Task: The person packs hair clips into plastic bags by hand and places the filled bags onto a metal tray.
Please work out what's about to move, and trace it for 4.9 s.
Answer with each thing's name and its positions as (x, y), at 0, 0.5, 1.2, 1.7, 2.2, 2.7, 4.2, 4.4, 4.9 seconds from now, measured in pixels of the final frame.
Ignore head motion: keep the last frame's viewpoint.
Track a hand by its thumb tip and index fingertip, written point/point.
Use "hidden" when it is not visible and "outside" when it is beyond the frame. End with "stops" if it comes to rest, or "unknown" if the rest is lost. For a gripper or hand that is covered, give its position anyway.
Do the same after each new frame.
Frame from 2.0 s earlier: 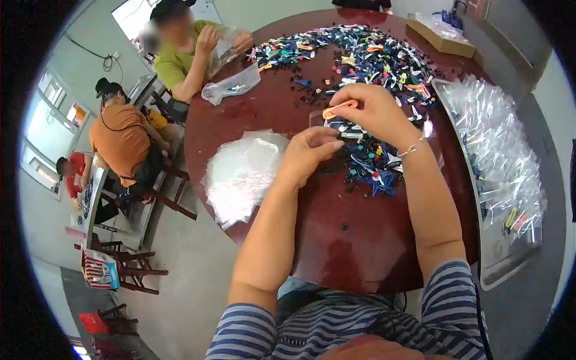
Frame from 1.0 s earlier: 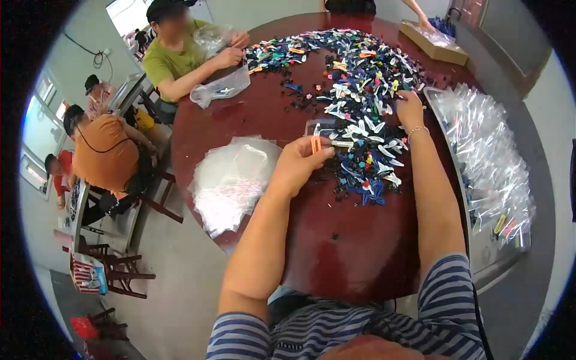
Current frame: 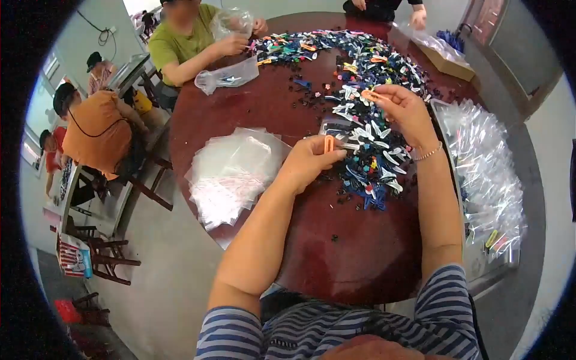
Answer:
clear plastic bag: (336, 132) (339, 137) (332, 134) (330, 132) (332, 131) (337, 135) (350, 136) (395, 152) (493, 218)
orange hair clip: (328, 144) (334, 149) (333, 148) (328, 145) (330, 147) (335, 152) (345, 146) (386, 162) (489, 218)
orange hair clip: (372, 96) (354, 131) (327, 149) (322, 146) (323, 148) (330, 153) (340, 145) (380, 160) (487, 217)
small flower claw clips: hidden hidden hidden (348, 150) (365, 136) (352, 139) (358, 160) (398, 174) (492, 229)
left hand: (343, 155)/(342, 147) (348, 163)/(348, 150) (347, 159)/(347, 149) (343, 152)/(342, 146) (343, 154)/(342, 147) (350, 163)/(348, 153) (350, 156)/(352, 148) (355, 161)/(358, 154) (361, 169)/(364, 164)
right hand: (379, 99)/(375, 94) (360, 138)/(359, 133) (367, 128)/(362, 118) (362, 162)/(355, 153) (367, 130)/(364, 128) (360, 136)/(354, 129) (362, 150)/(362, 147) (402, 164)/(401, 162) (501, 217)/(498, 224)

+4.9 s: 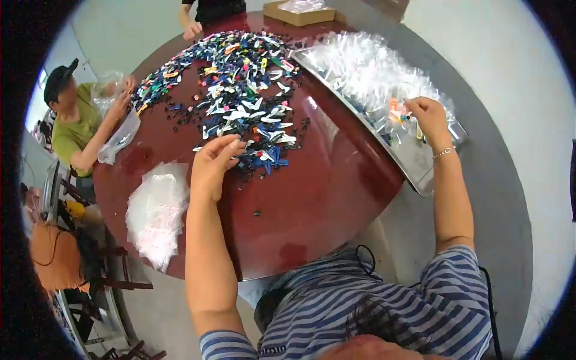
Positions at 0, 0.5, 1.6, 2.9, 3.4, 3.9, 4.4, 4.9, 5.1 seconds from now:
clear plastic bag: (399, 108) (412, 128) stops
orange hair clip: (395, 111) (412, 135) stops
orange hair clip: (392, 112) (409, 136) stops
clear plastic bag: hidden hidden (166, 177) (188, 134) (196, 138) (192, 137) (189, 132) (203, 131) (202, 134)
left hand: (235, 142)/(238, 137) (239, 144)/(241, 140) (193, 136)/(192, 133) (187, 138)/(189, 135) (189, 138)/(187, 133) (187, 135)/(186, 131) (193, 136)/(193, 137) (205, 140)/(204, 142) (207, 141)/(205, 140)
right hand: (407, 102)/(409, 111) (421, 118)/(430, 108) (189, 164)/(187, 162) (199, 150)/(197, 123) (204, 142)/(207, 137) (203, 132)/(204, 134) (207, 115)/(207, 100) (205, 128)/(202, 116) (206, 134)/(209, 129)

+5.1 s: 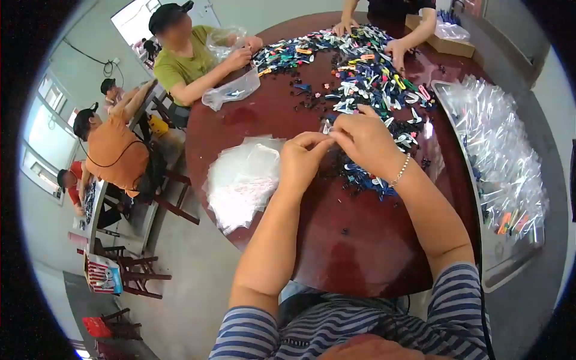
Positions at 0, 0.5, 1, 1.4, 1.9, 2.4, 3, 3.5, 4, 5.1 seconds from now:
clear plastic bag: (329, 135) (331, 149) (325, 154) (327, 160) (328, 165) (329, 142) (324, 136) (333, 138) (345, 128) (338, 132)
small black claw clips: hidden hidden hidden hidden hidden hidden hidden (375, 109) (387, 117) (344, 120)
left hand: (330, 143)/(328, 140) (334, 151)/(336, 142) (337, 161)/(339, 138) (349, 174)/(349, 136) (349, 182)/(355, 154) (341, 152)/(338, 137) (339, 144)/(334, 136) (348, 146)/(342, 137) (358, 136)/(351, 129) (337, 141)/(329, 124)
right hand: (335, 138)/(340, 134) (339, 149)/(336, 145) (338, 161)/(332, 154) (344, 174)/(342, 173) (343, 181)/(346, 177) (355, 123)/(354, 104) (390, 118)/(393, 110) (375, 113)/(372, 110) (390, 98)/(378, 102) (352, 125)/(348, 119)

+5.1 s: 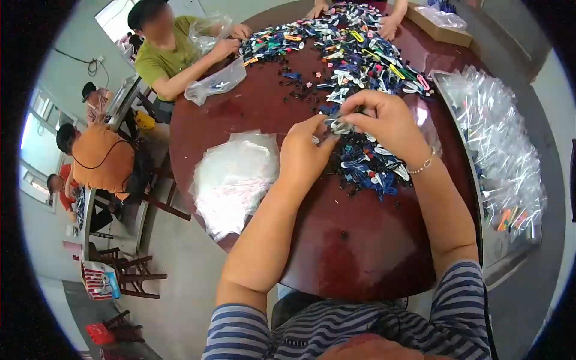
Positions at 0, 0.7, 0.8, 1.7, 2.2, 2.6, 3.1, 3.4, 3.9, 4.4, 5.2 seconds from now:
clear plastic bag: (334, 128) (337, 129) (339, 130) (336, 124) (338, 125) (339, 126) (342, 129) (341, 131) (342, 130) (338, 126) (299, 111)
small black claw clips: (342, 115) (327, 140) (328, 140) (318, 139) (318, 139) (320, 140) (325, 141) (326, 142) (326, 141) (324, 138) (317, 139)
small black clips with pink flowers: hidden hidden hidden hidden hidden (383, 131) (367, 119) (379, 112) (383, 112) (357, 100) (359, 110)
left hand: (333, 137)/(324, 118) (341, 144)/(331, 122) (343, 145)/(333, 122) (336, 139)/(324, 118) (335, 138)/(325, 117) (337, 138)/(326, 118) (343, 142)/(334, 123) (342, 141)/(332, 122) (341, 143)/(333, 122) (336, 141)/(328, 120) (297, 105)/(324, 103)
right hand: (351, 120)/(346, 114) (343, 114)/(335, 105) (345, 111)/(339, 101) (393, 131)/(389, 124) (390, 139)/(391, 134) (380, 144)/(382, 138) (367, 124)/(366, 119) (383, 110)/(377, 107) (388, 107)/(379, 103) (362, 111)/(359, 104) (363, 113)/(358, 112)

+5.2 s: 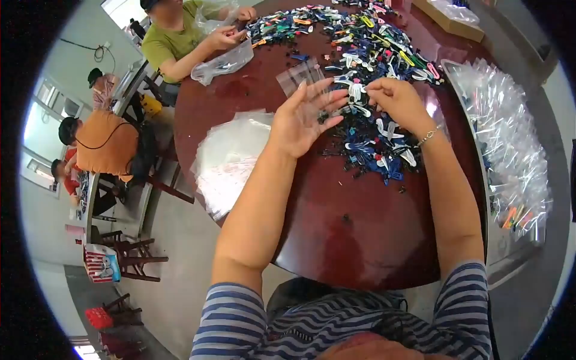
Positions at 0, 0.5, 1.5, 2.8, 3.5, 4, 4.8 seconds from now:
clear plastic bag: (305, 88) (314, 94) (319, 95) (341, 102) (366, 79) (491, 145) hidden
small black claw clips: (322, 117) (319, 118) (322, 119) (330, 115) (358, 95) (479, 150) hidden
small black clips with pink flowers: (367, 91) (375, 98) (388, 92) (351, 93) (361, 93) (484, 151) hidden
left hand: (303, 81)/(331, 82) (313, 88)/(326, 89) (326, 94)/(333, 91) (344, 113)/(334, 92) (356, 120)/(357, 103) (353, 121)/(355, 111) (358, 126)/(356, 118)
right hand: (370, 94)/(366, 93) (378, 106)/(378, 95) (388, 97)/(394, 94) (360, 102)/(357, 91) (377, 83)/(376, 81) (502, 133)/(503, 141) (516, 200)/(524, 188)

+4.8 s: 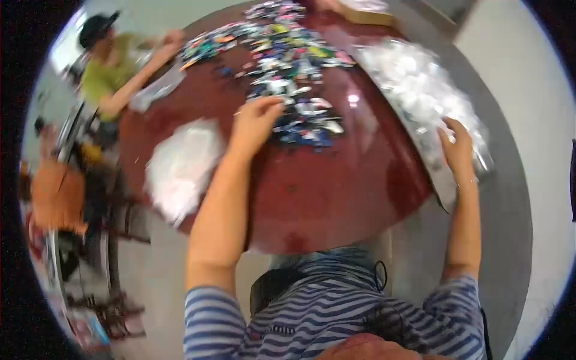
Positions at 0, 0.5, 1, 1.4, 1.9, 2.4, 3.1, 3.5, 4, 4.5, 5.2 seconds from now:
clear plastic bag: hidden hidden (199, 136) (202, 133) (257, 117) (303, 99) (302, 119) (304, 120) (298, 120) (295, 129) (293, 134)
left hand: (281, 108)/(279, 103) (275, 109)/(268, 103) (226, 154)/(221, 152) (215, 145)/(213, 148) (242, 102)/(243, 109) (283, 95)/(298, 94) (293, 125)/(293, 125) (299, 127)/(298, 121) (293, 124)/(291, 122) (293, 131)/(297, 119) (297, 142)/(305, 111)
right hand: (441, 130)/(447, 119) (290, 149)/(286, 122) (302, 137)/(295, 122) (305, 139)/(299, 124) (303, 132)/(298, 112) (318, 106)/(316, 95) (311, 119)/(308, 98) (320, 122)/(315, 112) (312, 127)/(308, 117) (308, 136)/(302, 125) (310, 147)/(297, 142)

